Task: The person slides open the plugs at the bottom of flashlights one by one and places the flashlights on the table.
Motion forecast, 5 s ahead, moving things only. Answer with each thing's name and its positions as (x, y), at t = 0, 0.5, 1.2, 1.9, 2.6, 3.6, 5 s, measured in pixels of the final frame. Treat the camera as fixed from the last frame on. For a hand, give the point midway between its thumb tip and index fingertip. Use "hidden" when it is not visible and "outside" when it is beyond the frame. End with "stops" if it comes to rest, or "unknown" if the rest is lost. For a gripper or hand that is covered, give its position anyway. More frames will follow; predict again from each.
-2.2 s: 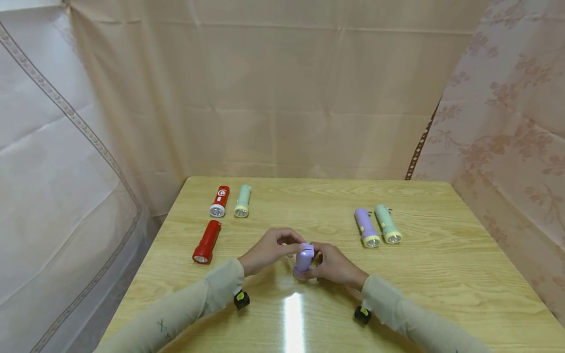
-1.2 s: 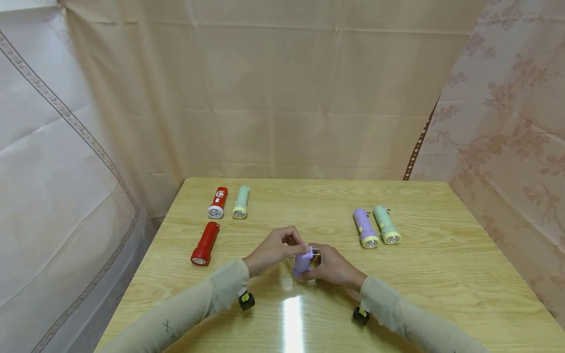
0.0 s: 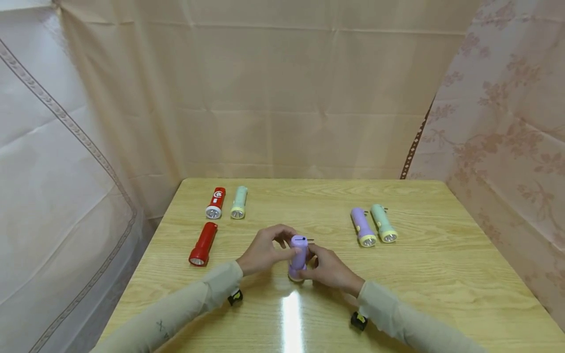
purple flashlight with yellow rim: (298, 259) (297, 251) (299, 252) (307, 242) (325, 229) (335, 223) (335, 224)
left hand: (300, 245) (296, 232) (296, 232) (305, 222) (323, 212) (334, 207) (331, 213)
right hand: (297, 266) (298, 264) (302, 267) (311, 255) (328, 240) (339, 230) (338, 229)

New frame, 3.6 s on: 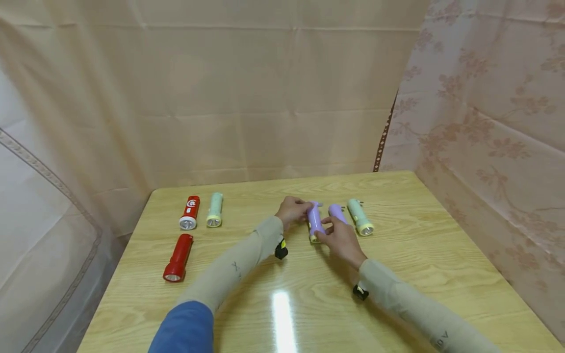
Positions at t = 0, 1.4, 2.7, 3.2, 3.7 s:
left hand: (312, 206) (310, 211) (284, 231) (281, 243) (261, 238)
right hand: (319, 228) (318, 227) (299, 247) (293, 257) (282, 255)

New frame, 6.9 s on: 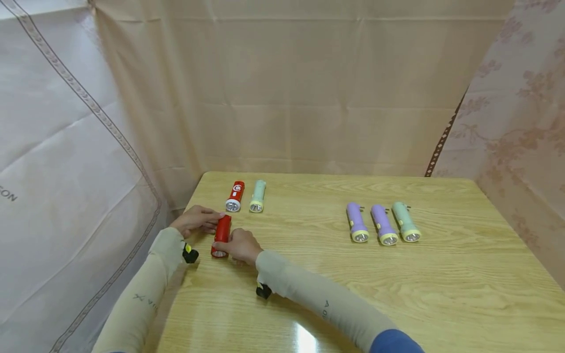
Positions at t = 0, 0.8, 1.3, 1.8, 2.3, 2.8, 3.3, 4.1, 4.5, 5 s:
plain red flashlight: (222, 235) (223, 234) (232, 233) (251, 234) (278, 241) (296, 244) (298, 246) (303, 250) stops
left hand: (224, 216) (225, 216) (232, 214) (250, 215) (276, 220) (295, 222) (298, 223) (305, 235) (303, 240) (301, 238)
right hand: (221, 248) (224, 246) (232, 248) (253, 248) (279, 256) (297, 259) stops

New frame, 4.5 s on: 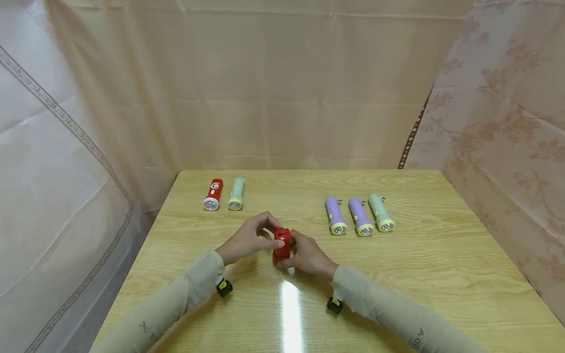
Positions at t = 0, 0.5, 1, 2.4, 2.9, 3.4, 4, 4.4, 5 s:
left hand: (283, 236) (282, 234) (281, 232) (284, 232) (286, 233) (285, 235) (281, 239) (279, 228) (275, 221)

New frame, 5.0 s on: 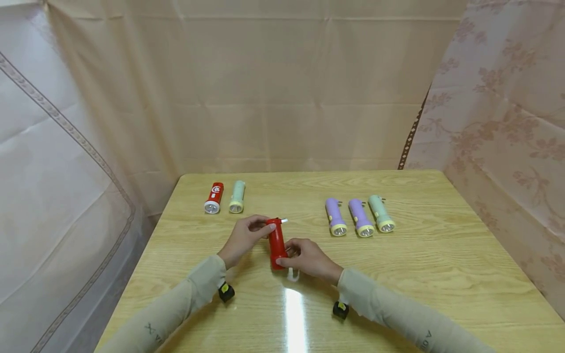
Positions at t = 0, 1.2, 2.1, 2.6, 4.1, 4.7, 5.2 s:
plain red flashlight: (277, 244) (283, 236) (295, 227) (301, 222) (310, 219) stops
left hand: (275, 223) (281, 215) (293, 207) (299, 203) (308, 203) (308, 207) (301, 208)
right hand: (279, 256) (286, 248) (298, 238) (305, 233) (314, 226) stops

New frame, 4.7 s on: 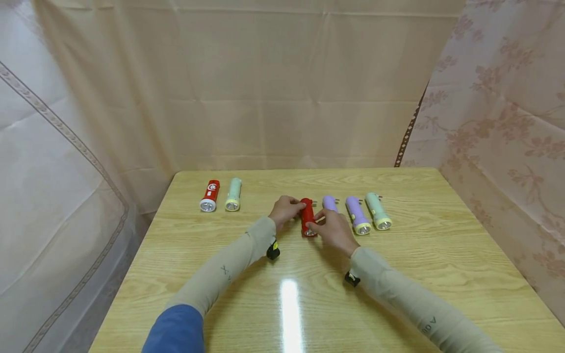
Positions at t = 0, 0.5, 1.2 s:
plain red flashlight: (308, 218) (308, 217) (305, 206)
left hand: (305, 205) (298, 206) (281, 205)
right hand: (312, 223) (310, 221) (299, 219)

